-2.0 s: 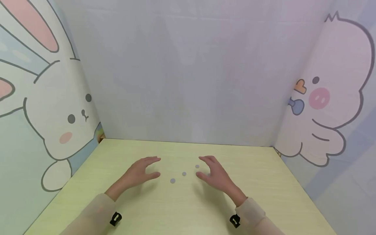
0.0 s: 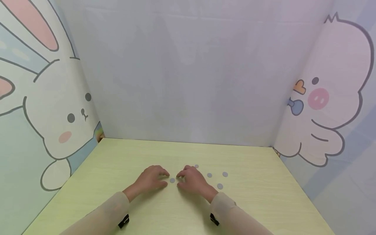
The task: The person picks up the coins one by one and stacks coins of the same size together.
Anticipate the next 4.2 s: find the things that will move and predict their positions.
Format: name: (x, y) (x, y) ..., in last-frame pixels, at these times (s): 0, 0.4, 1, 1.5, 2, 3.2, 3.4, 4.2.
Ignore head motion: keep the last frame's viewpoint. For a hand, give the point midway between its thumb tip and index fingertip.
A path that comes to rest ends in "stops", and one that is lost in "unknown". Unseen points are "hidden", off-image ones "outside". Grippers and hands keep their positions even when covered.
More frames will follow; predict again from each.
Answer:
medium silver coin: (172, 181) (172, 181) (172, 181) (171, 182) (169, 184) (157, 191) (155, 192) (152, 194)
left hand: (167, 183) (167, 184) (168, 183) (168, 184) (166, 186) (153, 194) (152, 195) (149, 197)
right hand: (177, 184) (175, 184) (174, 184) (172, 185) (170, 186) (156, 194) (155, 195) (152, 197)

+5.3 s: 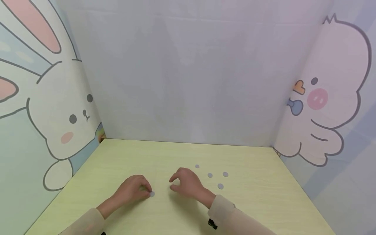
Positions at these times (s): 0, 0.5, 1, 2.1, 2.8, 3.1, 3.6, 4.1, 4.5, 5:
medium silver coin: (210, 176) (210, 176) (210, 176) (210, 175) (210, 174) (209, 175) (206, 176) (196, 180) (187, 183) (178, 186)
right hand: (170, 187) (198, 175) (211, 174) (211, 178) (210, 177) (210, 177) (207, 178) (197, 182) (188, 185) (179, 188)

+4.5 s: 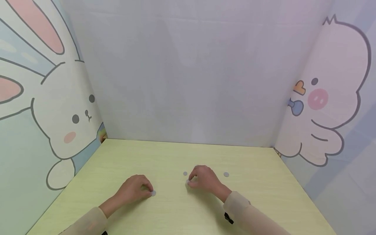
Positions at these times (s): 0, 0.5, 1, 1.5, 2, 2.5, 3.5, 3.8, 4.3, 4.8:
medium silver coin: (188, 182) (179, 185) (172, 187) (165, 190) (156, 192) (154, 193) stops
right hand: (189, 184) (180, 187) (173, 189) (165, 192) (157, 195) (155, 195) stops

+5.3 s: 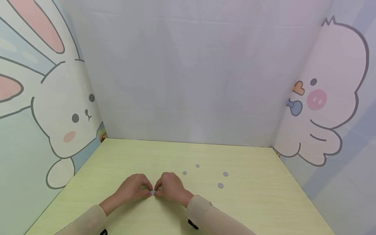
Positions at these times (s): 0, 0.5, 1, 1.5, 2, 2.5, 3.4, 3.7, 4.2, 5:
small silver coin: (184, 173) (184, 173) (184, 173) (184, 173) (184, 173) (184, 173) (185, 173) (185, 174) (185, 175) (185, 182)
right hand: (153, 195) (153, 196) (153, 196) (160, 194) (178, 177) (186, 175) (185, 176) (184, 177) (185, 178) (184, 186)

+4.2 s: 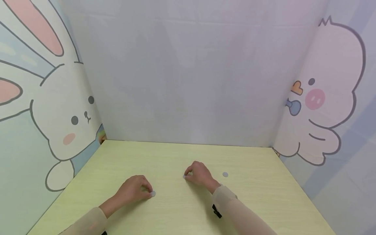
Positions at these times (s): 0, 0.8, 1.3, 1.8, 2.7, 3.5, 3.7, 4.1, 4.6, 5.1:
small silver coin: (185, 176) (185, 183) (183, 189) (182, 191) stops
left hand: (151, 199) (150, 198) (150, 198) (150, 198) (150, 198) (150, 197) (150, 198) (150, 197) (151, 196) (162, 194)
right hand: (184, 179) (184, 187) (183, 193) (182, 194) stops

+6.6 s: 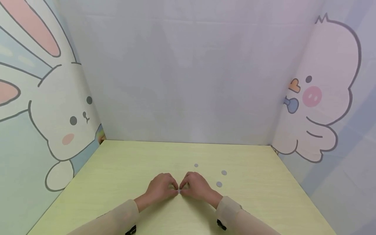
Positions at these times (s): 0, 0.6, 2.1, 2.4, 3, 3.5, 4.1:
right hand: (180, 194) (180, 193) (198, 168) stops

